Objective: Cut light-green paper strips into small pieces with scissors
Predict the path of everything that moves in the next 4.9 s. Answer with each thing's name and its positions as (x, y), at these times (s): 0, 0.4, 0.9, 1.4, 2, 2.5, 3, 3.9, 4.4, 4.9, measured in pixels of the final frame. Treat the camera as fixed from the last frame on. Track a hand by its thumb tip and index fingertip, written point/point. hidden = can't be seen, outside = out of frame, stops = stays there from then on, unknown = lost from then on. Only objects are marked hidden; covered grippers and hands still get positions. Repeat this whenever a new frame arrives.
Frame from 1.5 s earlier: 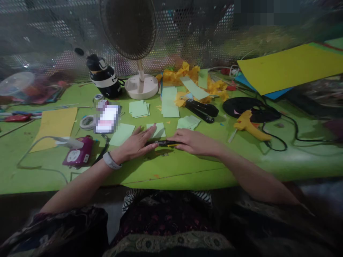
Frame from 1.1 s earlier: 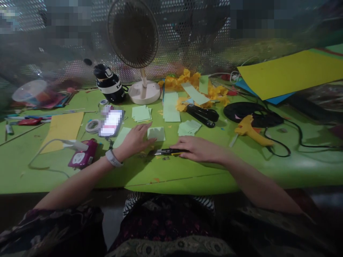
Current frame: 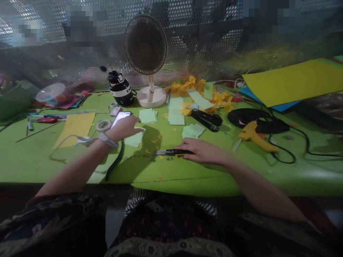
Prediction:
black and yellow utility knife: (170, 152) (171, 152) (170, 151) (170, 152) (171, 151) (171, 151) (172, 150) (179, 144) hidden hidden
small light-green paper piece: (139, 128) (142, 122) hidden hidden hidden hidden hidden hidden hidden hidden
small light-green paper piece: (133, 139) (133, 139) (134, 138) (134, 137) (142, 118) (144, 119) hidden hidden hidden hidden
light-green paper strip: (176, 111) (176, 111) (176, 111) (176, 111) (176, 111) (176, 111) (174, 117) (169, 132) (159, 126) (164, 130)
left hand: (143, 129)/(140, 123) (145, 128)/(144, 120) (134, 141)/(136, 132) (136, 133)/(136, 130) (142, 111)/(143, 110) (148, 112)/(146, 107) unknown
right hand: (183, 155)/(172, 150) (183, 156)/(172, 151) (182, 156)/(172, 151) (182, 156)/(172, 150) (182, 156)/(173, 150) (182, 156)/(174, 151) (183, 156)/(175, 150) (182, 137)/(175, 134) (173, 144)/(173, 146) (171, 142)/(180, 146)

